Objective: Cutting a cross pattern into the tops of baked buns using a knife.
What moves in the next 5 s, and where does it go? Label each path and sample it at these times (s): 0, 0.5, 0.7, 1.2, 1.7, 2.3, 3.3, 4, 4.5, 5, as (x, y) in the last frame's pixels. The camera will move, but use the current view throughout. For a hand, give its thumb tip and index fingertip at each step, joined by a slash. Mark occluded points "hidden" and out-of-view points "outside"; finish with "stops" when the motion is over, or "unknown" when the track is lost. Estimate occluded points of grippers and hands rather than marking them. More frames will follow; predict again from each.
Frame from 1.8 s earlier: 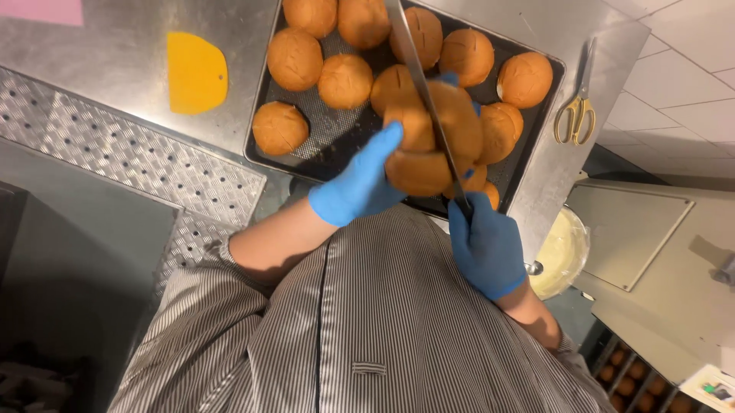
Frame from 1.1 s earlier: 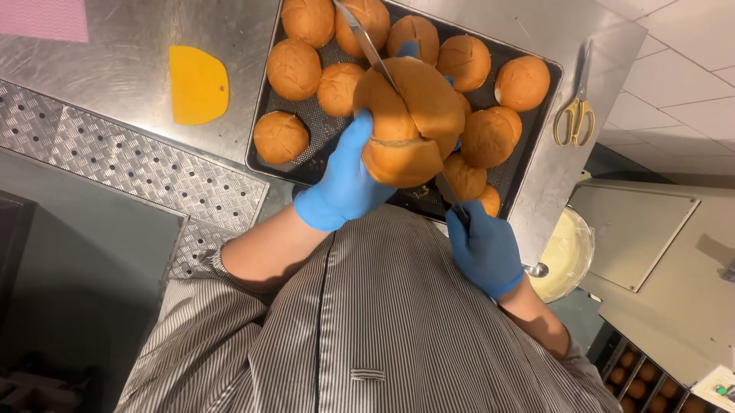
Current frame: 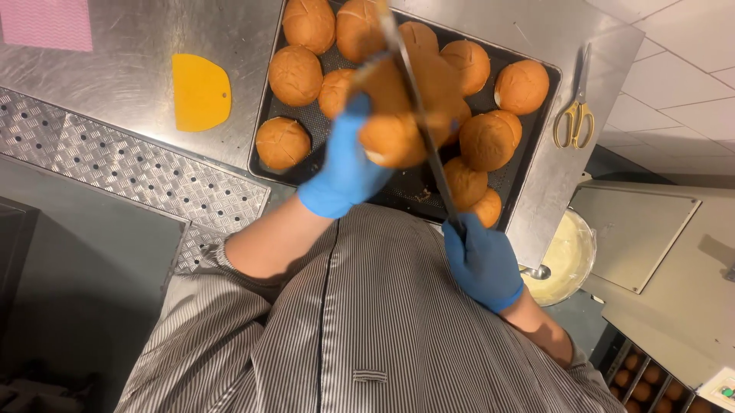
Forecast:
long bread knife: (426, 128) (443, 120) (425, 123) (400, 127) (586, 130) (550, 106) (436, 128) (430, 123) (425, 115) (433, 121)
round baked bun: (408, 109) (439, 133) (404, 91) (387, 108) (355, 127) (330, 130) stops
round baked bun: (464, 182) (464, 182) (464, 182) (464, 182) (464, 182) (475, 170) (401, 121) (432, 149) (426, 128) (399, 115)
round baked bun: (486, 142) (486, 142) (486, 142) (486, 142) (486, 142) (517, 99) (504, 92) stops
left hand: (362, 110)/(392, 86) (400, 119)/(429, 104) (362, 93)/(392, 88) (362, 108)/(356, 84) (373, 131)/(361, 93) (467, 195)/(467, 148) (345, 103)/(408, 83) (395, 134)/(434, 120) (381, 110)/(438, 87) (352, 93)/(407, 78)
right hand: (445, 231)/(452, 224) (446, 210)/(456, 207) (446, 222)/(454, 218) (436, 202)/(446, 207) (522, 149)/(525, 153) (534, 106)/(539, 106) (456, 217)/(467, 212) (444, 207)/(458, 211) (442, 205)/(451, 205) (460, 215)/(468, 213)

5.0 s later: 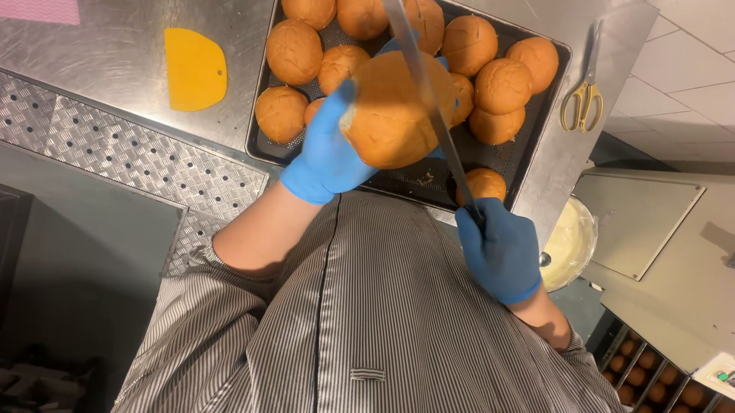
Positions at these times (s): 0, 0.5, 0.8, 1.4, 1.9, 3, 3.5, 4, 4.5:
long bread knife: (434, 115) (414, 117) (422, 110) (482, 113) (434, 112) (443, 106) (441, 107) (539, 134) (569, 156)
round baked bun: (397, 109) (395, 96) (420, 113) (393, 90) (411, 72) (436, 95) (436, 107) (394, 132) (363, 135)
round baked bun: (482, 187) (482, 187) (482, 187) (482, 187) (482, 187) (482, 187) (482, 187) (482, 187) (499, 182)
left hand: (347, 85)/(406, 69) (352, 75)/(406, 64) (374, 85)/(430, 61) (326, 66)/(401, 58) (367, 63)/(416, 44) (389, 75)/(440, 68) (402, 102)/(425, 76) (392, 120)/(390, 103) (474, 198)/(478, 157)
right hand: (460, 214)/(469, 212) (457, 218)/(470, 219) (452, 207)/(466, 210) (497, 226)/(497, 220) (459, 222)/(468, 222) (453, 204)/(464, 210) (458, 205)/(468, 208) (516, 222)/(518, 233) (515, 186)/(508, 183)

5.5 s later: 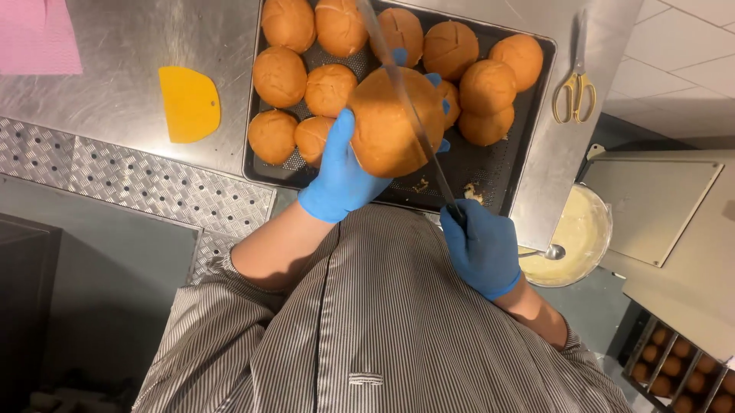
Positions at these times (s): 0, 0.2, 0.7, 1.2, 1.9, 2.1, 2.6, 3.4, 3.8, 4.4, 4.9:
long bread knife: (411, 115) (417, 123) (418, 120) (412, 114) (422, 117) (405, 123) (406, 120) (451, 115) (473, 119) (460, 108) (573, 133)
round baked bun: (396, 122) (402, 136) (414, 137) (413, 135) (416, 141) (398, 125) (409, 134) (427, 116) (461, 126) (457, 119) (445, 165)
left hand: (342, 112)/(403, 80) (364, 141)/(408, 111) (380, 131)/(419, 97) (358, 140)/(404, 114) (377, 128)/(429, 94) (349, 116)/(393, 92) (358, 121)/(409, 85) (388, 107)/(427, 87) (417, 113)/(459, 93) (423, 112)/(456, 100) (446, 140)/(451, 133)
right hand: (446, 215)/(450, 208) (445, 215)/(453, 214) (435, 208)/(445, 206) (451, 223)/(450, 232) (451, 215)/(458, 213) (454, 234)/(461, 232) (448, 224)/(456, 222) (469, 216)/(470, 213) (468, 215)/(474, 219) (467, 225)/(466, 221) (549, 195)/(551, 204)

